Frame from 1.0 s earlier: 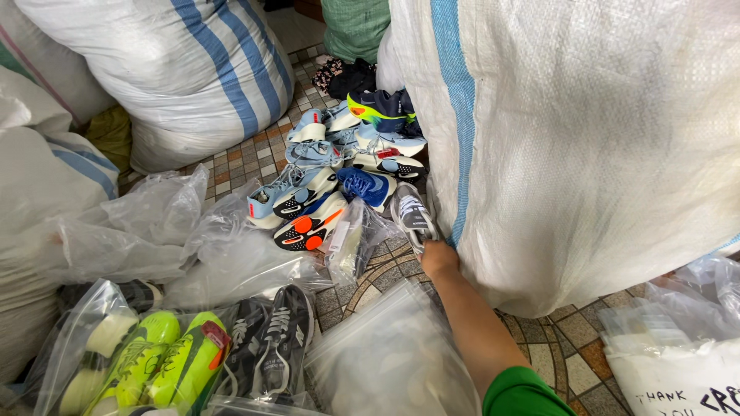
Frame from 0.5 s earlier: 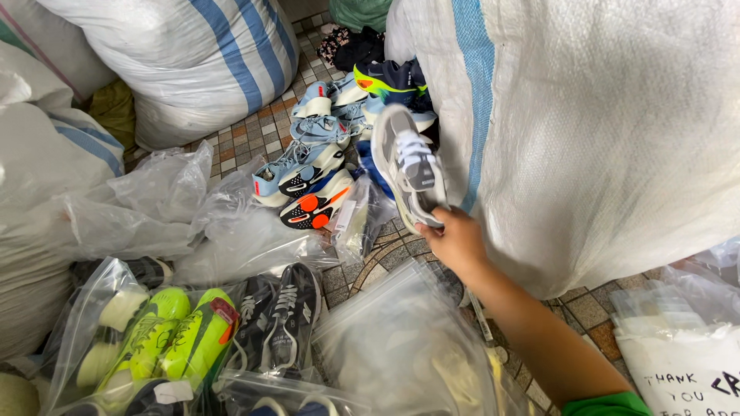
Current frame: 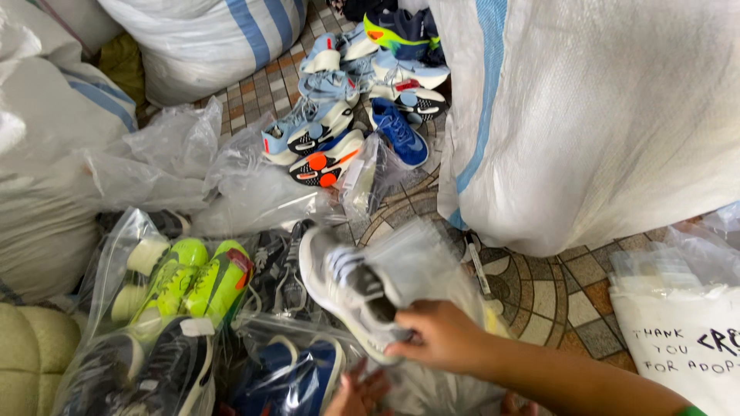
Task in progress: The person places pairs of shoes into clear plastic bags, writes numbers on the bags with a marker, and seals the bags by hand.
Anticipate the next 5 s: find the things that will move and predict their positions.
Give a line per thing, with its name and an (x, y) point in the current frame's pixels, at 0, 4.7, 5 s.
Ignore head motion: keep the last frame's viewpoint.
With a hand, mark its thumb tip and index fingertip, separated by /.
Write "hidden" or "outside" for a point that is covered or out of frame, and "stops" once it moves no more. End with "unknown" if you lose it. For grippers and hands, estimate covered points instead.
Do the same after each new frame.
grey sneaker with white laces: (353, 291) (364, 346) (361, 350)
grey sneaker with white laces: (363, 181) (417, 200) (429, 323)
thin crumpled plastic bag: (376, 179) (421, 191) (437, 309)
left hand: (336, 374)/(357, 353) (374, 384)/(376, 364) (373, 400)/(370, 370)
right hand: (387, 353)/(391, 341) (445, 225)/(429, 198) (472, 339)/(455, 303)

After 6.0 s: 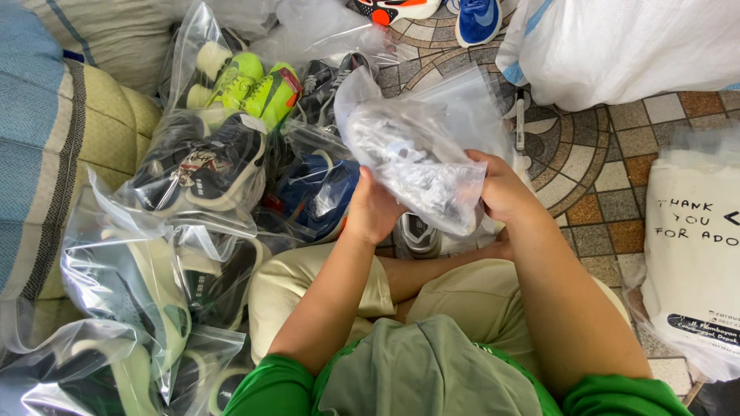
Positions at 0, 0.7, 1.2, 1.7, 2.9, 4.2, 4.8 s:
grey sneaker with white laces: (410, 165) (388, 212) (390, 231) (380, 219) (408, 221) (471, 123) (516, 111)
thin crumpled plastic bag: (410, 156) (422, 184) (421, 238) (422, 236) (445, 231) (440, 151) (324, 155)
left hand: (368, 165)/(391, 155) (367, 190)/(383, 181) (399, 189)/(415, 207) (407, 191)/(429, 218) (414, 200)/(423, 202) (390, 206)/(366, 171) (254, 189)/(258, 184)
right hand: (446, 195)/(449, 177) (518, 144)/(516, 129) (447, 192)/(438, 177) (442, 188)/(436, 178) (457, 180)/(462, 165) (539, 104)/(551, 115) (589, 95)/(586, 109)

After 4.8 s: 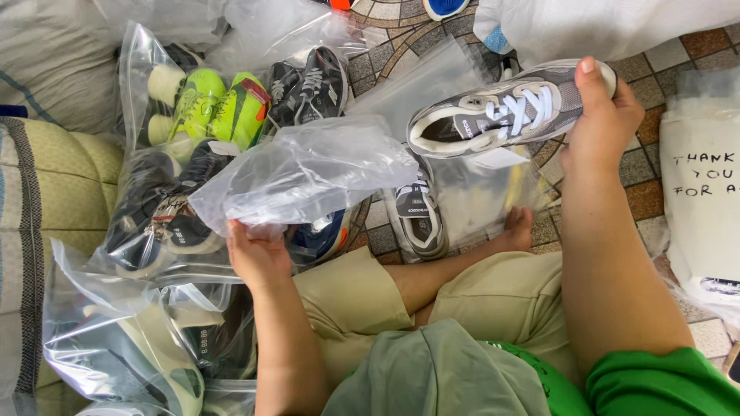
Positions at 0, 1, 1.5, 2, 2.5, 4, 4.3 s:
grey sneaker with white laces: (416, 206) (416, 206) (416, 206) (416, 206) (416, 206) (412, 199) (414, 189)
grey sneaker with white laces: (509, 111) (456, 186) (430, 206) (430, 206) (430, 206) (454, 178) (458, 172)
thin crumpled plastic bag: (303, 173) (392, 207) (399, 208) (450, 172) (377, 216) hidden hidden
left hand: (235, 227)/(239, 219) (299, 220)/(316, 212) (324, 216)/(337, 203) (396, 226)/(373, 203) (367, 185)/(370, 187) (410, 224)/(399, 209) (408, 216)/(392, 185)
right hand: (583, 66)/(582, 80) (456, 161)/(467, 148) (460, 219)/(430, 170) (499, 143)/(493, 129) (422, 238)/(416, 224) (481, 189)/(503, 166) (489, 174)/(493, 167)

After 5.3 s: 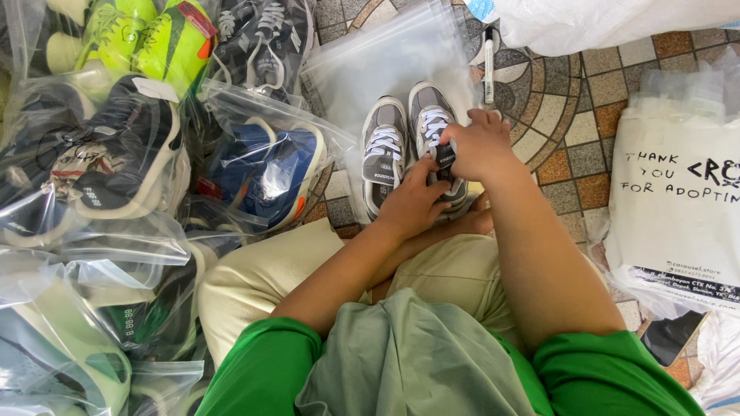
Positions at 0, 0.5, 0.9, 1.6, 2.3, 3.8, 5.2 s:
grey sneaker with white laces: (385, 156) (385, 156) (380, 163) (381, 154) (387, 158) (385, 166) (528, 139)
grey sneaker with white laces: (439, 141) (426, 136) (424, 142) (427, 141) (427, 141) (428, 149) (575, 118)
left hand: (451, 208)/(448, 190) (448, 202)/(446, 187) (381, 201)/(355, 166) (357, 184)/(357, 165) (359, 187)/(364, 169) (384, 189)/(364, 186) (419, 167)/(408, 140)
right hand: (452, 168)/(445, 145) (440, 153)/(436, 151) (430, 167)/(426, 151) (382, 188)/(369, 180) (384, 194)/(376, 180) (433, 187)/(459, 153) (496, 64)/(497, 67)

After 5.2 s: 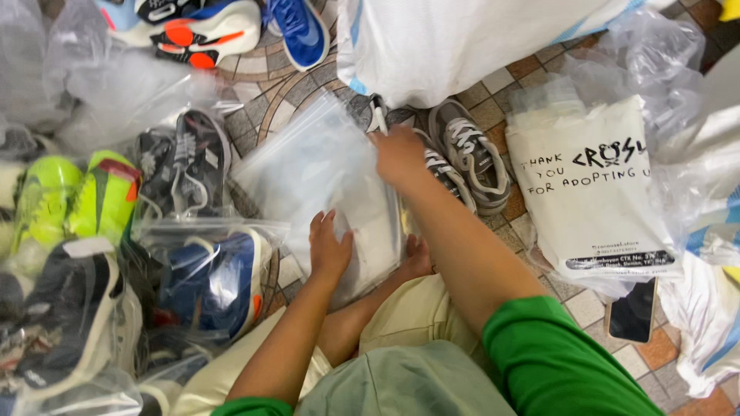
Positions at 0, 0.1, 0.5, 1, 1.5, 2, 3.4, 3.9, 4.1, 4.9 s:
white marker pen: (379, 118) (379, 118) (373, 118) (294, 188) (292, 228) (316, 264) (379, 241) (404, 152) (373, 148) (326, 207)
black marker cap: (376, 102) (376, 102) (365, 104) (255, 177) (311, 249) hidden (364, 275) (338, 242) (333, 230) (319, 228)
left hand: (349, 235)/(333, 214) (342, 246)/(322, 221) (343, 266)/(314, 232) (291, 232)/(258, 221) (298, 275)/(298, 275) (305, 277)/(307, 294) (325, 288)/(328, 318) (318, 259)/(317, 267) (323, 250)/(315, 248) (322, 271)/(294, 233)
right hand: (376, 136)/(381, 135) (370, 139)/(374, 129) (378, 140)/(379, 136) (305, 203)/(300, 193) (281, 262)/(296, 267) (296, 274)/(304, 277) (345, 224)/(362, 253) (396, 148)/(363, 166) (347, 151)/(339, 158) (307, 216)/(306, 209)

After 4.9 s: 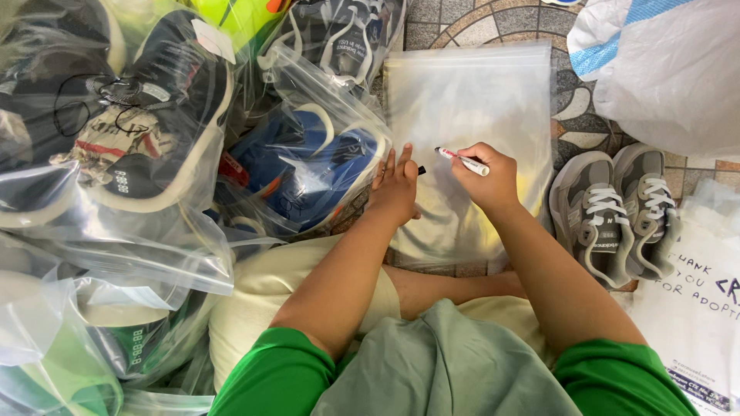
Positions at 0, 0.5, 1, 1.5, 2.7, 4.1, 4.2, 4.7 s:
white marker pen: (462, 161) (465, 176) (487, 168) (493, 169) (488, 162) (576, 118) (573, 117) hidden
left hand: (418, 221)/(412, 165) (417, 221)/(410, 162) (417, 220)/(410, 165) (415, 219)/(410, 165) (433, 190)/(418, 173) (425, 226)/(422, 167) stops
right hand: (455, 164)/(459, 155) (459, 177)/(461, 172) (478, 170)/(480, 164) (488, 169)/(490, 164) (483, 163)/(484, 167) (548, 111)/(584, 127) (551, 105)/(582, 122) (524, 84)/(550, 74)

